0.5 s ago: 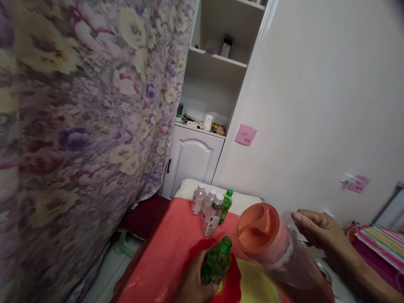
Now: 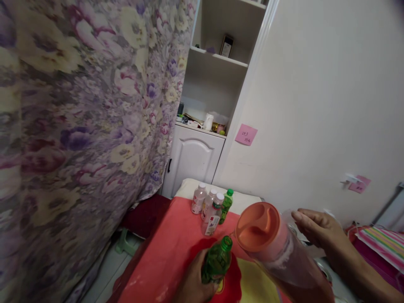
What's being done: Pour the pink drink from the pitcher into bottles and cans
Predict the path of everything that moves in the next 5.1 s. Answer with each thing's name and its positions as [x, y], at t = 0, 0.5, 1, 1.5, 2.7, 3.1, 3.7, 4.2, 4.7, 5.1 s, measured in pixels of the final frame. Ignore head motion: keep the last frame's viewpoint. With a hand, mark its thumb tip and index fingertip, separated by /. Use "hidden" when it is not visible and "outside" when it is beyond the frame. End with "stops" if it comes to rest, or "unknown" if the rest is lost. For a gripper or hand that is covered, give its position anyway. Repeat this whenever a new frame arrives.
right hand: [291, 210]/[308, 235] [291, 210]/[307, 237] [291, 209]/[308, 236] [292, 209]/[310, 232] [293, 208]/[312, 231] stops

